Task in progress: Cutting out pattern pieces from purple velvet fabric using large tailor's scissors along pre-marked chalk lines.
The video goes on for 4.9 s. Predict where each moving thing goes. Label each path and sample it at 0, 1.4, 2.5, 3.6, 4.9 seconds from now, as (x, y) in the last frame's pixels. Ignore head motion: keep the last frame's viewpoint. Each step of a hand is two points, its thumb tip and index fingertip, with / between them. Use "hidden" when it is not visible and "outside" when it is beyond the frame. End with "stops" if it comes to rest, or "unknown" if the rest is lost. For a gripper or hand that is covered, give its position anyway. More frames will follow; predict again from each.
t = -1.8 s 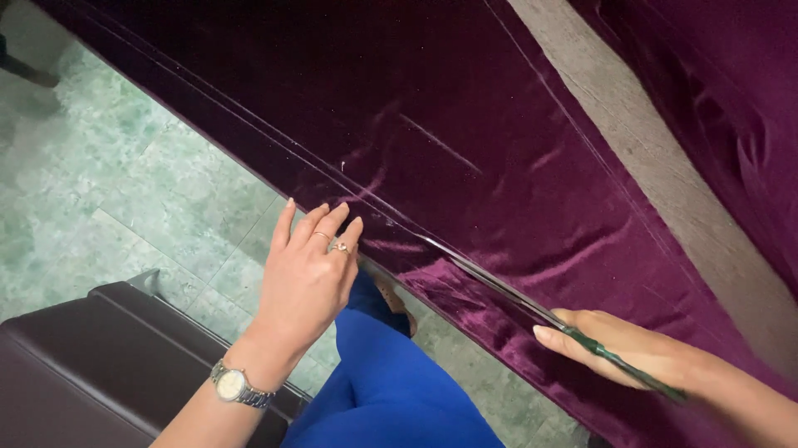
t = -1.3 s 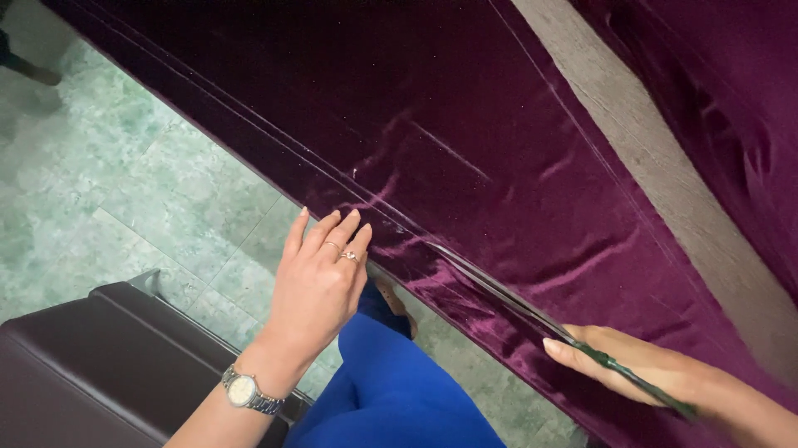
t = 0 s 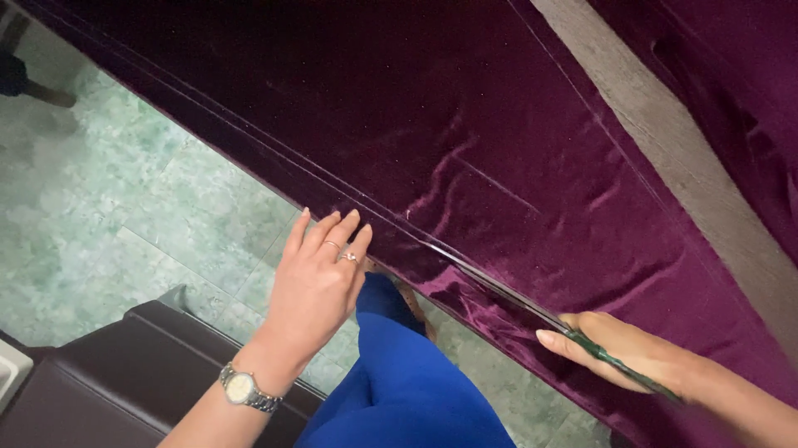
large green-handled tailor's scissors: (556, 324) (518, 298) (471, 272) (451, 256) (411, 234)
left hand: (364, 258)/(369, 229) (291, 208)/(297, 180) (287, 211)/(291, 180) (221, 175)/(227, 143) (210, 170)/(218, 138)
right hand: (539, 337)/(579, 348) (505, 315)/(538, 327) (457, 287)/(490, 298) (433, 270)/(470, 279) (388, 246)/(429, 259)

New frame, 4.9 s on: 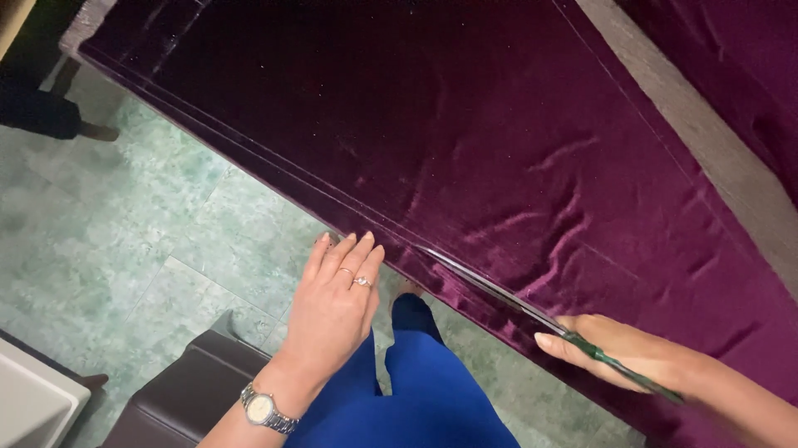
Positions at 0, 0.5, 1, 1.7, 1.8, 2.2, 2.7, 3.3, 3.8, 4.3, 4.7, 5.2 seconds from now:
large green-handled tailor's scissors: (555, 326) (520, 307) (499, 292) (475, 277) (463, 270) (461, 270) (425, 250) (424, 250) (394, 232) (400, 242) (355, 215) (348, 215)
left hand: (375, 277)/(383, 248) (374, 272)/(377, 251) (291, 224)/(294, 197) (283, 226)/(289, 195) (282, 226)/(288, 193) (279, 224)/(285, 193) (222, 186)/(226, 156) (219, 186)/(219, 153) (209, 181)/(208, 148) (167, 157)/(164, 116) (148, 139)/(148, 105) (135, 134)/(134, 93)
right hand: (536, 339)/(576, 351) (503, 320)/(548, 333) (480, 306)/(525, 315) (456, 294)/(501, 299) (443, 285)/(490, 293) (441, 286)/(494, 288) (406, 267)/(454, 271) (404, 268)/(450, 273) (385, 259)/(422, 264) (390, 265)/(396, 266) (338, 231)/(376, 243) (328, 234)/(348, 255)

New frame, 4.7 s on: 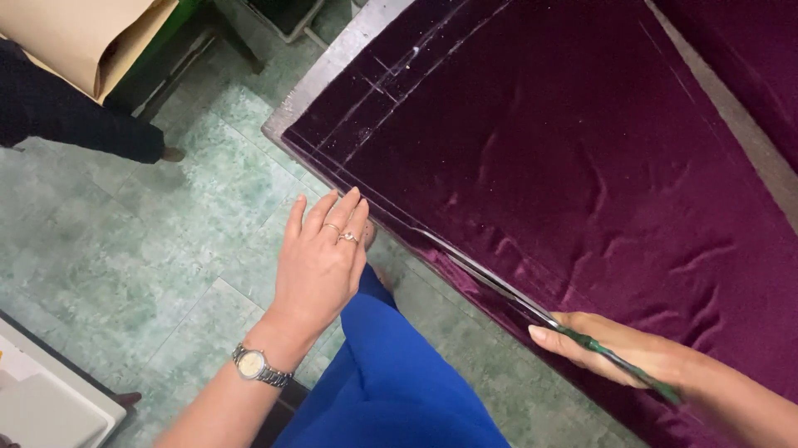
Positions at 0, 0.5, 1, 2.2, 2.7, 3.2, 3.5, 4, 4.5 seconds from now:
large green-handled tailor's scissors: (546, 319) (542, 320) (519, 300) (491, 280) (493, 278) (463, 261) (460, 254) (462, 251) (444, 244)
left hand: (363, 234)/(367, 203) (353, 230)/(360, 194) (332, 206)/(333, 173) (325, 202)/(328, 170) (301, 189)/(300, 152) (299, 190)/(298, 154) (298, 191)/(299, 152) (298, 183)/(296, 149) (295, 181)/(290, 148)
right hand: (532, 334)/(568, 349) (527, 338)/(541, 358) (499, 314)/(546, 325) (472, 297)/(521, 314) (476, 302)/(522, 320) (445, 276)/(494, 300) (443, 272)/(496, 295) (459, 269)/(484, 285) (427, 258)/(473, 271)

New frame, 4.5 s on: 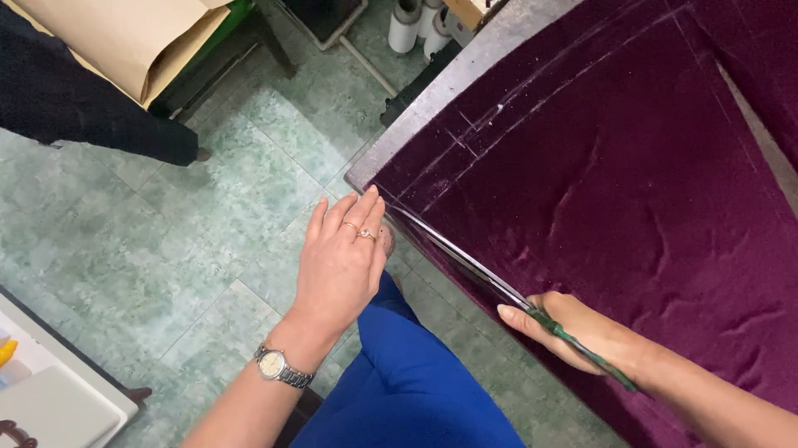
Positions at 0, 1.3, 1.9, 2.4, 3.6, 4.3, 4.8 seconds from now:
large green-handled tailor's scissors: (519, 300) (502, 290) (500, 287) (493, 282) outside outside outside
long purple velvet offcut strip: (464, 284) (446, 269) (442, 268) (440, 269) (599, 373) outside outside
left hand: (384, 234)/(381, 200) (366, 192)/(362, 192) (387, 215)/(392, 220) (387, 213)/(392, 219) (519, 233)/(521, 252) outside outside
right hand: (501, 313)/(549, 331) (483, 302)/(524, 323) (482, 300)/(524, 321) (476, 293)/(517, 315) outside outside outside

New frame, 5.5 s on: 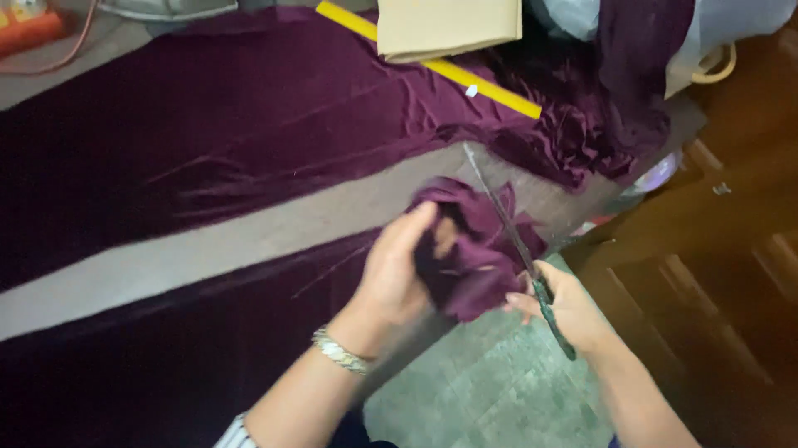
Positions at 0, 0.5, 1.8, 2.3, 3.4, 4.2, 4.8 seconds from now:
large green-handled tailor's scissors: (526, 259) (573, 80) (321, 31) (269, 28) outside outside (341, 128)
long purple velvet offcut strip: (474, 249) (511, 170) (285, 81) (241, 80) (301, 108) (336, 76) (221, 78)
left hand: (436, 205)/(442, 234) (524, 197)/(518, 172) (289, 88)/(268, 52) (222, 17)/(240, 49) (315, 159)/(286, 142) (339, 100)/(322, 89) (98, 15)/(103, 41)
right hand: (507, 301)/(516, 288) (534, 140)/(561, 135) (318, 82)/(337, 72) (265, 84)/(283, 71) (351, 30)/(359, 14) (361, 45)/(371, 36) (342, 147)/(349, 159)

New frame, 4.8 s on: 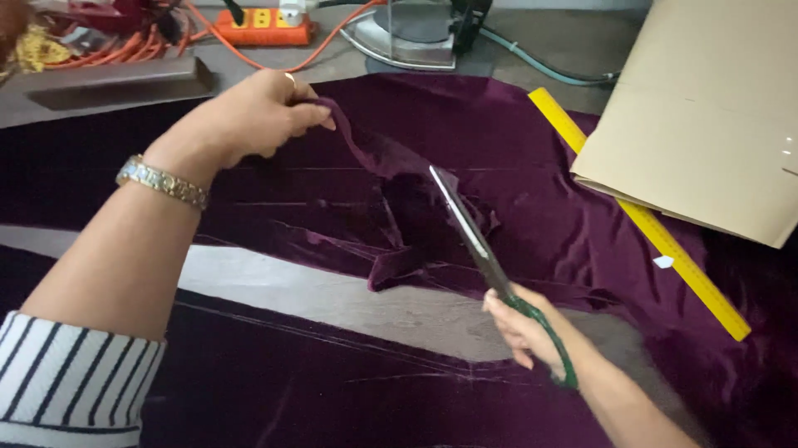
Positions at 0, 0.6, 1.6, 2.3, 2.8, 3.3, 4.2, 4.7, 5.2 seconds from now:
large green-handled tailor's scissors: (495, 276) (366, 268) (484, 189) (384, 166) (379, 185) outside outside outside outside
long purple velvet offcut strip: (405, 199) (393, 217) (426, 206) (354, 226) (320, 194) outside outside outside outside
small purple velvet scrap: hidden hidden (311, 220) hidden hidden hidden outside outside outside
left hand: (332, 114)/(324, 135) (291, 193)/(297, 191) (405, 247)/(386, 205) (370, 264)/(352, 177) (295, 189)/(318, 173) outside outside outside outside
right hand: (485, 301)/(485, 309) (384, 253)/(351, 296) (473, 217)/(482, 209) (348, 215)/(365, 193) (342, 235)/(354, 212) outside outside outside outside

